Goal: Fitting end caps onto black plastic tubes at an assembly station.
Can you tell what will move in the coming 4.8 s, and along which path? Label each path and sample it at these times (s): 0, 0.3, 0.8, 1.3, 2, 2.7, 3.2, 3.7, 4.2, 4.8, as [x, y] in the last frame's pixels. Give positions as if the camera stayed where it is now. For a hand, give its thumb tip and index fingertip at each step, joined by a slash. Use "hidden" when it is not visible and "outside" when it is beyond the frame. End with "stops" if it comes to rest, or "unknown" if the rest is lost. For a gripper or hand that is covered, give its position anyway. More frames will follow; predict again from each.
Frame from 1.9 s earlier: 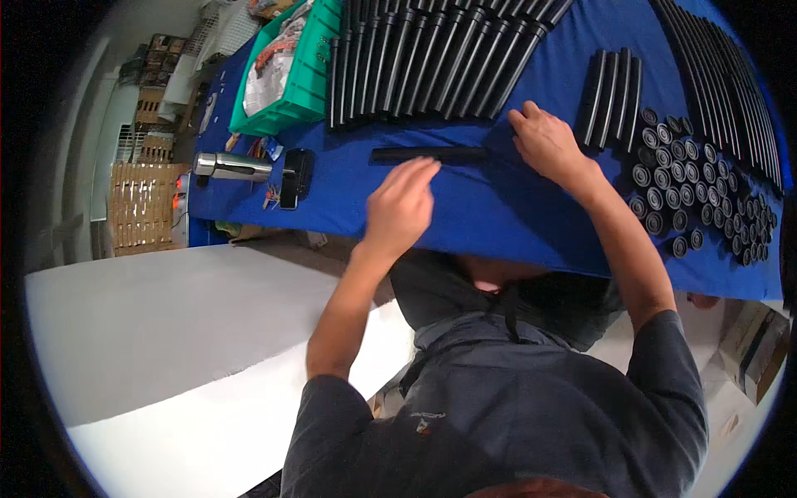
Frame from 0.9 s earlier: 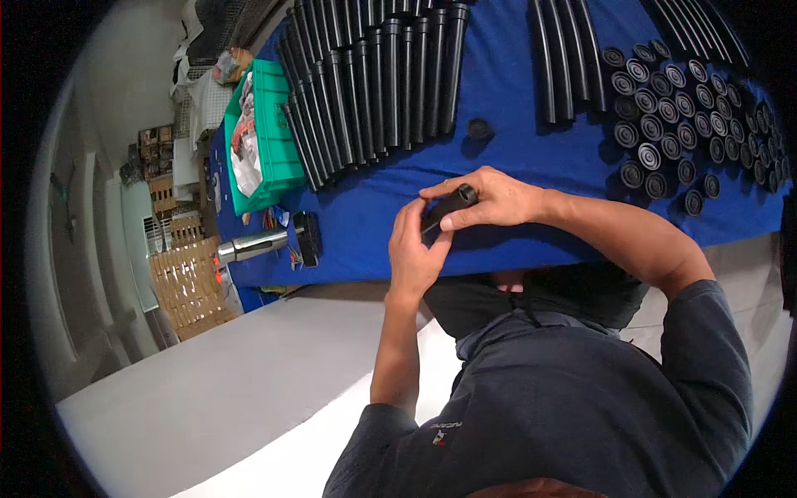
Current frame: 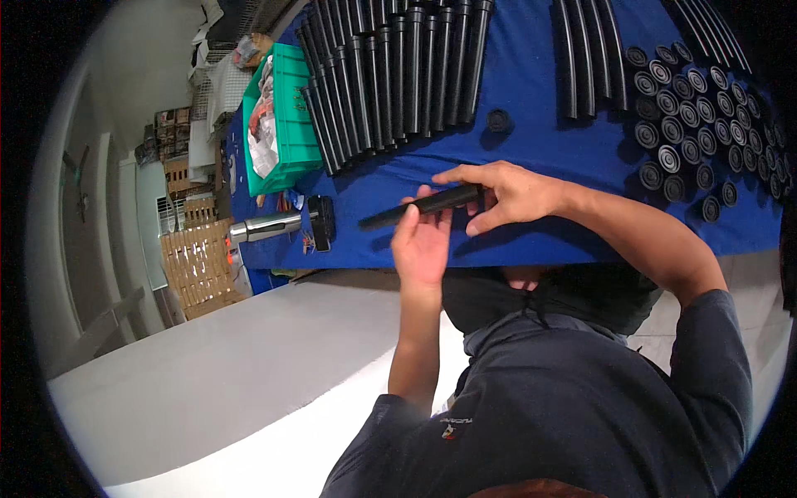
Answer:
black plastic tube: [421, 205] [435, 209] [441, 202] [417, 190] [417, 186] [415, 188] [421, 184] [434, 182] [426, 188] [426, 189]
round black end cap: [498, 121] [498, 121] [498, 121] [491, 139] [482, 163] [485, 164] [491, 164] [497, 160] hidden hidden
left hand: [404, 207]/[409, 197] [416, 215]/[441, 199] [416, 208]/[445, 185] [427, 187]/[424, 172] [439, 186]/[427, 170] [450, 177]/[433, 168] [448, 176]/[436, 170] [423, 189]/[419, 173] [417, 196]/[412, 177] [423, 195]/[421, 175]
right hand: [471, 232]/[440, 188] [471, 211]/[438, 194] [461, 208]/[439, 185] [487, 140]/[483, 97] [488, 177]/[478, 153] [486, 176]/[474, 153] [482, 178]/[469, 155] [490, 177]/[486, 154] [469, 194]/[469, 168] [474, 197]/[470, 173]

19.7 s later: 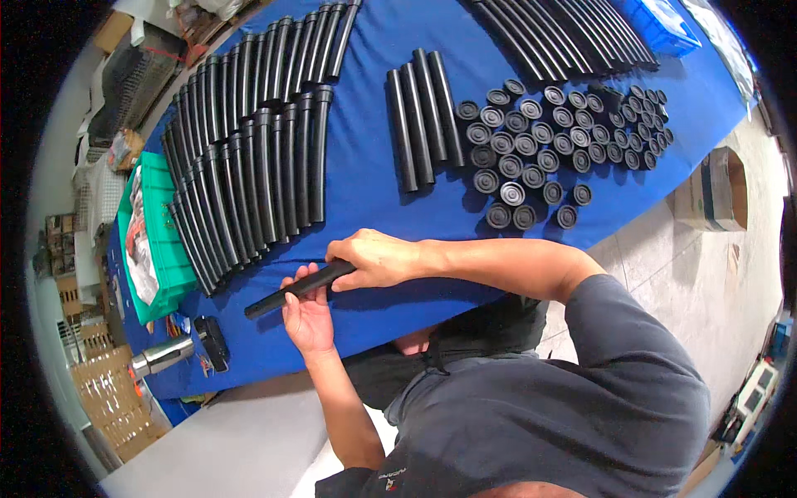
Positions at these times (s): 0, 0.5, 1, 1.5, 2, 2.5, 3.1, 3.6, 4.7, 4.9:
black plastic tube: [299, 288] [298, 290] [295, 289] [295, 290] [297, 288] [295, 287] [294, 288] [302, 279] [275, 251] [218, 196]
round black end cap: hidden hidden hidden hidden hidden hidden hidden [355, 253] [299, 219] [216, 149]
right hand: [343, 284]/[339, 264] [340, 290]/[339, 272] [336, 289]/[334, 270] [339, 291]/[337, 271] [340, 288]/[339, 271] [339, 289]/[334, 269] [338, 291]/[328, 268] [344, 273]/[340, 256] [333, 271]/[323, 229] [337, 283]/[323, 248]

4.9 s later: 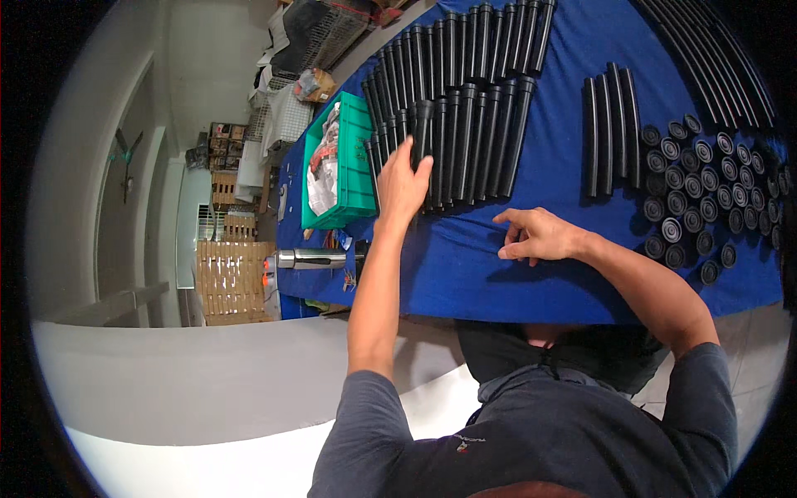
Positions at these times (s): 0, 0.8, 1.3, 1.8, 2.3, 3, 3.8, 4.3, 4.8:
round black end cap: [650, 134] [650, 134] [650, 134] [650, 135] [611, 129] [551, 125] stops
black plastic tube: [593, 136] [593, 136] [593, 136] [593, 136] [593, 136] [593, 136] [486, 154] [492, 256] [491, 247]
left hand: [426, 157]/[409, 137] [436, 144]/[420, 123] [520, 136]/[513, 110] [640, 143]/[657, 112] [608, 101]/[591, 69] [581, 163]/[591, 148] [508, 173]/[490, 139] [484, 258]/[475, 250] [479, 258]/[466, 244]
right hand: [502, 254]/[500, 221] [508, 251]/[505, 235] [499, 265]/[503, 256] [496, 262]/[488, 250] [504, 258]/[499, 246] [502, 261]/[490, 246] [506, 263]/[506, 252] [502, 272]/[476, 243] [506, 263]/[481, 236]

